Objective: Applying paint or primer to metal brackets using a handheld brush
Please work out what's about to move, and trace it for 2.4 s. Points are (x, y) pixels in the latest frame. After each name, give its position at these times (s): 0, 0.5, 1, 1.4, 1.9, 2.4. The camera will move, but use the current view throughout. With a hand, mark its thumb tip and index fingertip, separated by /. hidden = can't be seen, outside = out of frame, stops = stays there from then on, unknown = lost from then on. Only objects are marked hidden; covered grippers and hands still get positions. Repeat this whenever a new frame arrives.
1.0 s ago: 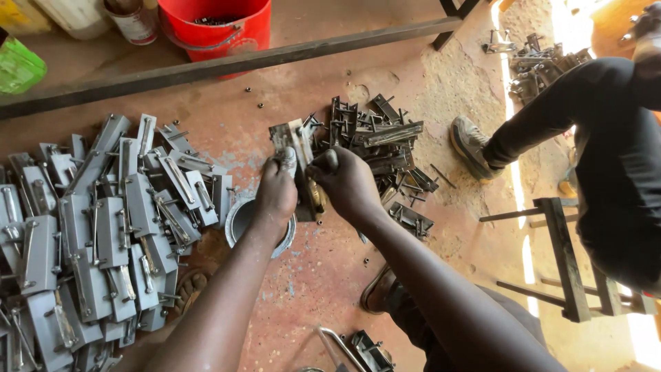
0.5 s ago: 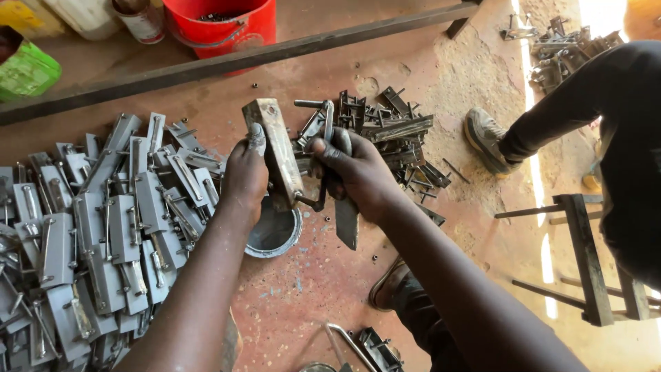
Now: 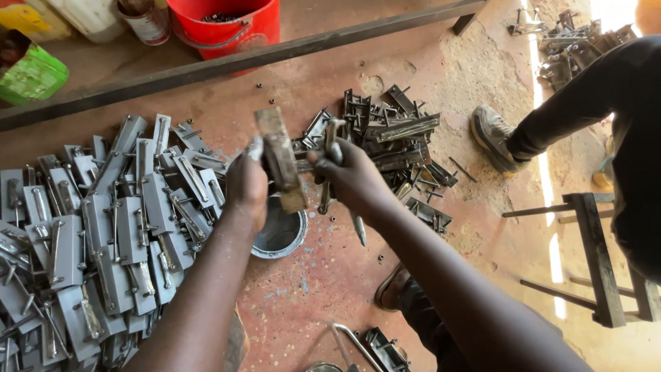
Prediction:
unpainted metal angle bracket: (280, 158) (292, 160) (270, 169) (293, 182) (334, 158) (269, 139)
flat grey brush-like tool: (352, 209) (345, 200) (339, 193) (356, 204) (368, 190) (364, 188)
thin metal strip with two bolts: (328, 165) (316, 162) (328, 181) (347, 249) stops
left hand: (264, 135)/(271, 148) (289, 168)/(289, 166) (261, 159)/(265, 159) (295, 172)/(302, 169) (317, 168)/(318, 172) (254, 152)/(256, 163)
right hand: (305, 157)/(314, 163) (294, 183)/(308, 181) (330, 197)/(340, 186) (309, 153)/(315, 149) (360, 114)/(363, 129) (342, 128)/(338, 131)

